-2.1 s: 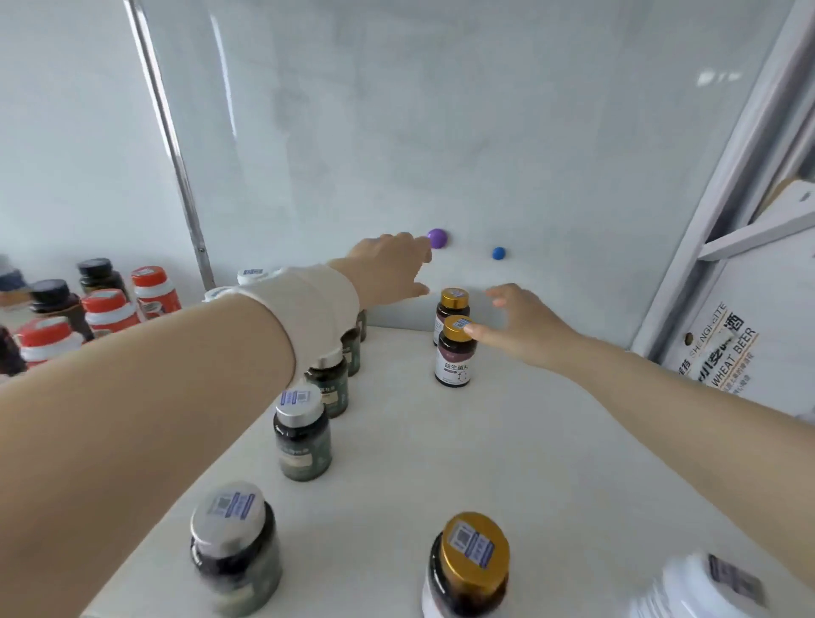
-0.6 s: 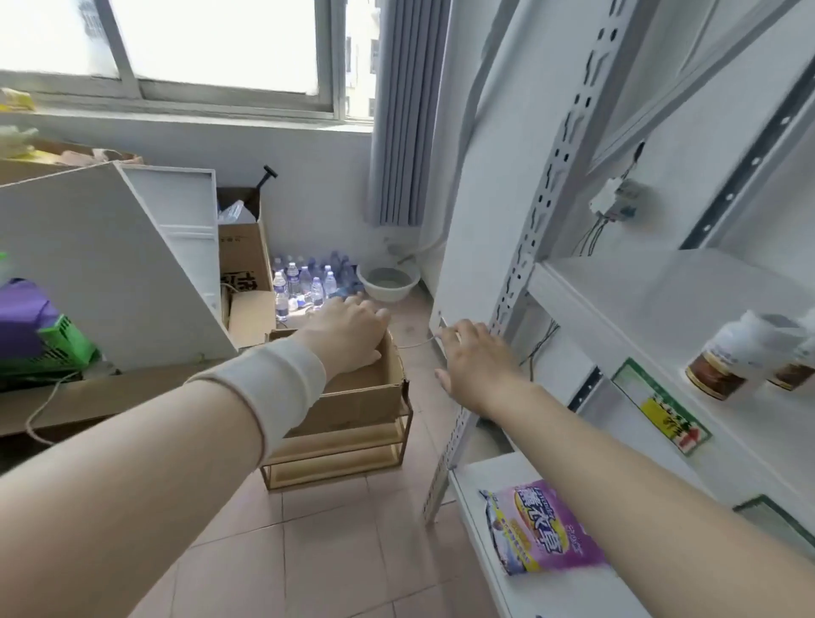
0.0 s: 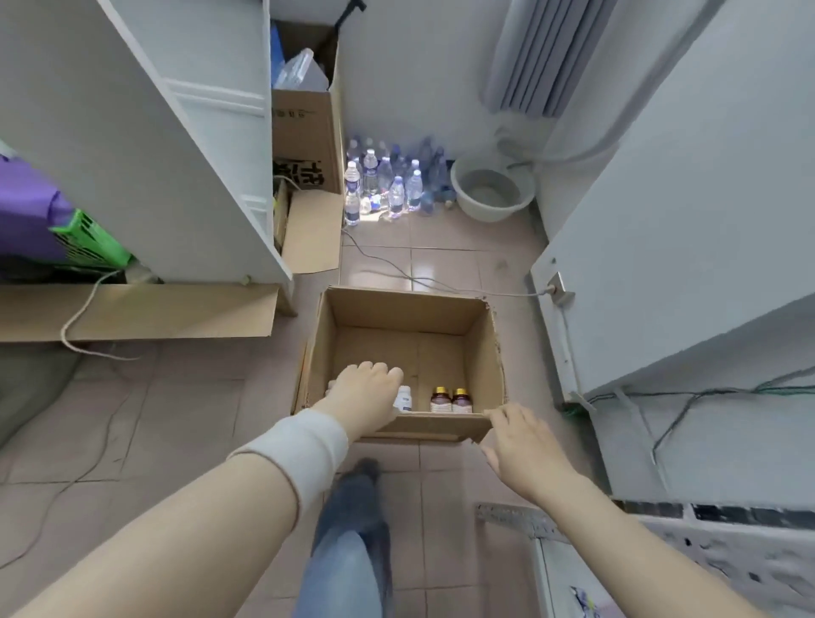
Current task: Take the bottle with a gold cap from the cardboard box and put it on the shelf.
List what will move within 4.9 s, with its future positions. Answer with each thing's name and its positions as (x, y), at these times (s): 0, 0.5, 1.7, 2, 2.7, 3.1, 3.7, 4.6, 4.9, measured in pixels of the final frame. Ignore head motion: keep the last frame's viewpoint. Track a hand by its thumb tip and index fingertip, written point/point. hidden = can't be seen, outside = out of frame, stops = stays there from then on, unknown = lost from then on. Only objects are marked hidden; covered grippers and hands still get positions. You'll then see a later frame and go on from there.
dark bottle with gold cap: (441, 401) (441, 401) (422, 355) (429, 303) hidden hidden hidden hidden hidden
dark bottle with gold cap: (462, 401) (458, 388) (457, 378) (463, 344) hidden hidden hidden hidden hidden
left hand: (398, 399)/(395, 376) (435, 377)/(424, 372) (427, 338)/(416, 340) (428, 279)/(428, 292) unknown
right hand: (478, 439)/(483, 405) (453, 388)/(467, 391) (447, 378)/(461, 375) (449, 336)/(467, 340) unknown

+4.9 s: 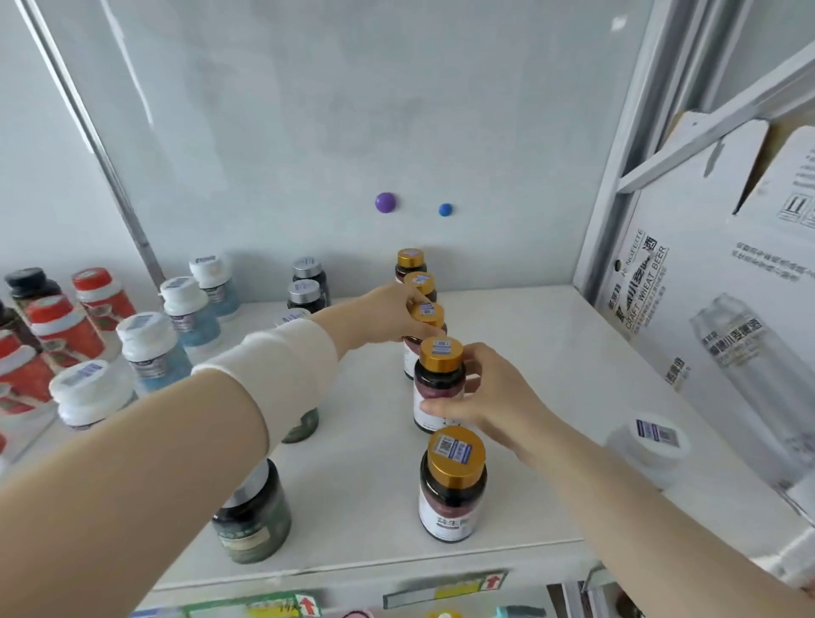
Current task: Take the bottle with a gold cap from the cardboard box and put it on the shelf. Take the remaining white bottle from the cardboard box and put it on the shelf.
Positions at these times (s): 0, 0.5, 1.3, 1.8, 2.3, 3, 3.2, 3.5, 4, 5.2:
dark bottle with gold cap: (422, 336) (423, 336) (436, 346) stops
left hand: (446, 337)/(430, 321) (446, 337)/(432, 308) outside unknown
right hand: (418, 400)/(438, 355) (404, 412)/(427, 361) (112, 465)/(144, 393) unknown

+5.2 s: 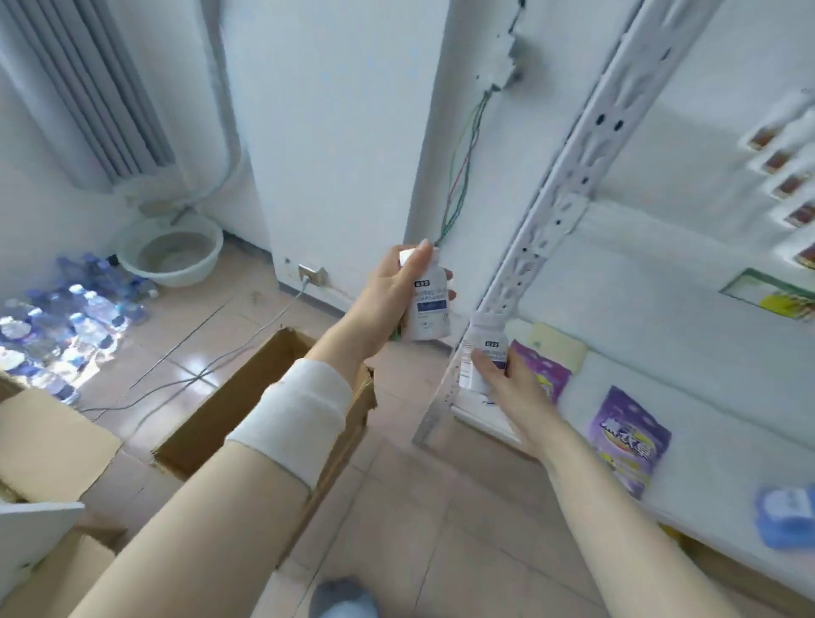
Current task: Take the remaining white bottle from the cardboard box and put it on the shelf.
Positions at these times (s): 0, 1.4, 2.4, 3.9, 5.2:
white bottle with navy stripe: (425, 297) outside outside hidden hidden
white bottle with navy stripe: (485, 353) outside outside outside hidden
left hand: (427, 242)/(433, 258) outside outside outside (637, 564)/(590, 520)
right hand: (469, 351)/(468, 345) outside outside outside (675, 472)/(635, 420)

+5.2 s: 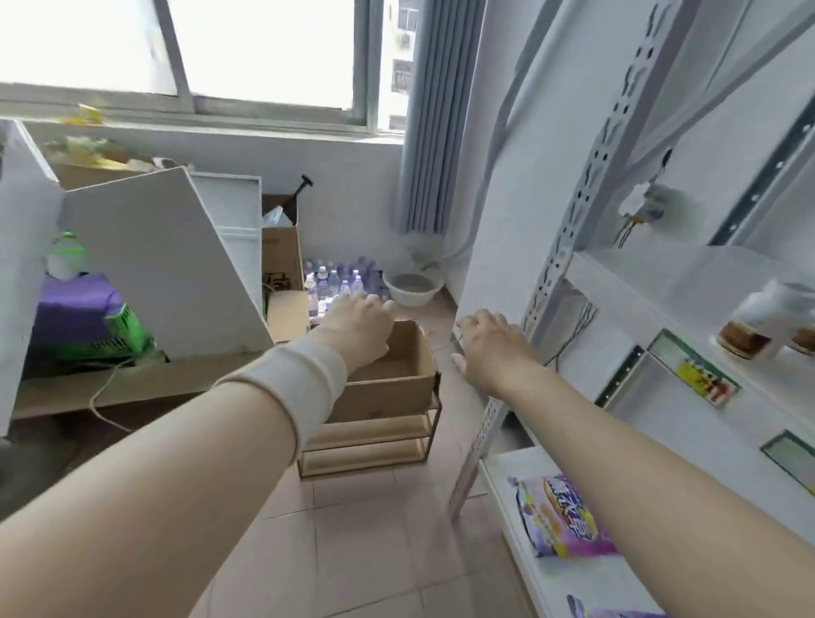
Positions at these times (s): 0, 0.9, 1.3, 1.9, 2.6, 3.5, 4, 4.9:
white bottle with navy stripe: hidden (324, 361) (325, 408) (333, 410) (361, 308) (710, 404) hidden hidden
white bottle with navy stripe: hidden (335, 357) (339, 403) (361, 400) (388, 317) (751, 556) hidden hidden
left hand: (388, 336)/(387, 305) (324, 349)/(324, 348) (328, 394)/(326, 391) (340, 402)/(333, 400) (366, 301)/(367, 307) (750, 384)/(769, 409) unknown
right hand: (456, 349)/(462, 320) (358, 356)/(366, 355) (335, 404)/(344, 409) (355, 402)/(363, 405) (382, 321)/(393, 324) (717, 567)/(773, 564) unknown

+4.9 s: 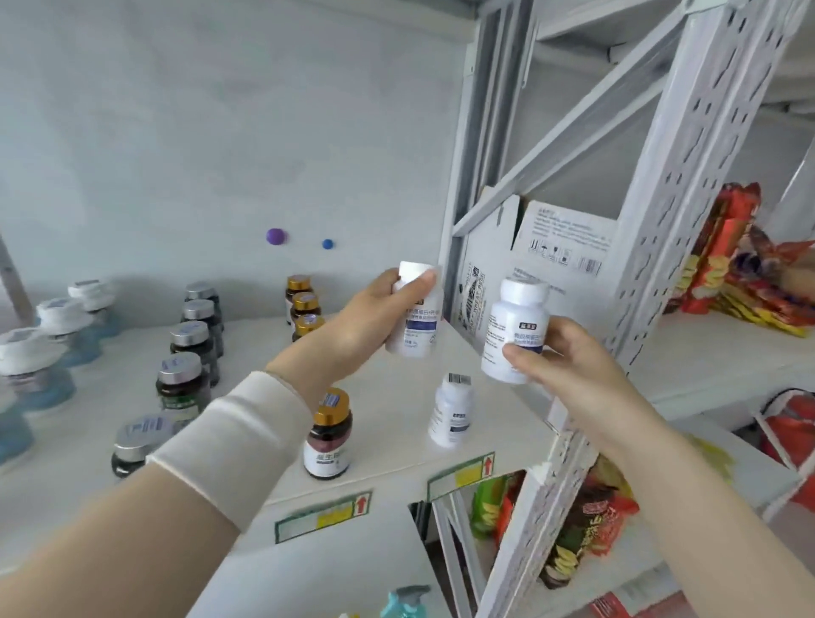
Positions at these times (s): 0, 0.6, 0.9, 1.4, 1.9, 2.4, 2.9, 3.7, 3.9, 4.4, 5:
white bottle with navy stripe: (414, 311) (415, 320) (411, 334) stops
white bottle with navy stripe: (516, 330) (446, 341) (434, 358) stops
left hand: (435, 268)/(432, 280) (436, 303)/(423, 296) (431, 326)/(414, 317) (433, 331)/(419, 316) (428, 333)/(420, 318) (405, 313)/(395, 294) (305, 318)/(306, 290) (311, 337)/(302, 313) (324, 334)/(314, 313) (322, 342)/(314, 324) (322, 339)/(319, 321)
right hand: (502, 347)/(511, 316) (434, 361)/(443, 336) (426, 381)/(434, 350) (423, 382)/(433, 346) (425, 381)/(435, 351) (449, 301)/(447, 297) (376, 309)/(380, 288) (323, 376)/(337, 343) (311, 395)/(326, 356) (300, 398)/(316, 362) (307, 397)/(320, 359)

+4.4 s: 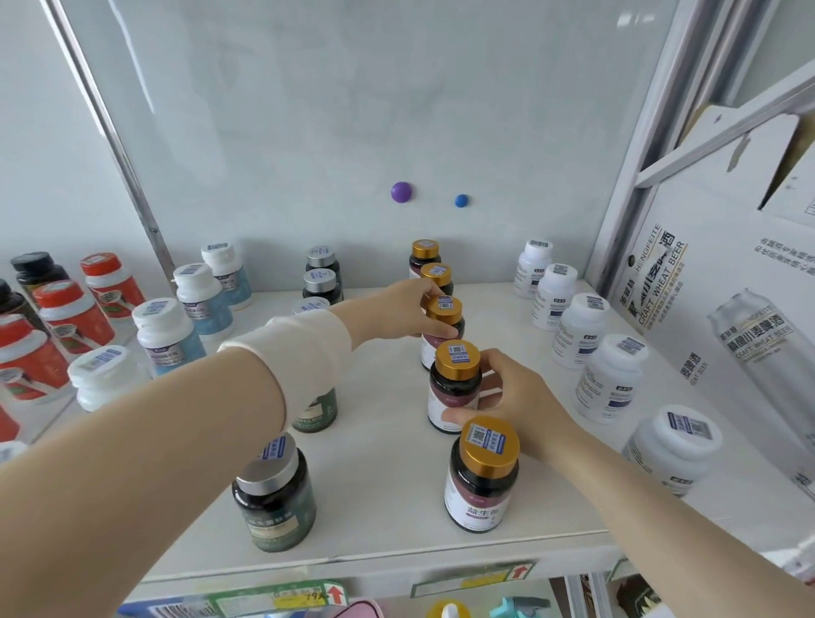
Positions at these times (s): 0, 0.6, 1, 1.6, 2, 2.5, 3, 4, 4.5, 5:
left hand: (458, 332)/(445, 305) (458, 328)/(451, 301) (449, 315)/(439, 278) (262, 318)/(287, 284) (284, 331)/(300, 287) (325, 329)/(320, 305) (323, 336)/(322, 310) (110, 292)/(136, 252) (148, 330)/(170, 283) (166, 332)/(189, 301)
right hand: (436, 409)/(454, 361) (443, 407)/(459, 358) (464, 364)/(475, 313) (349, 355)/(349, 297) (308, 400)/(338, 335) (286, 402)/(314, 358) (287, 407)/(314, 362) (182, 337)/(196, 280) (97, 423)/(146, 356) (92, 414)/(118, 371)

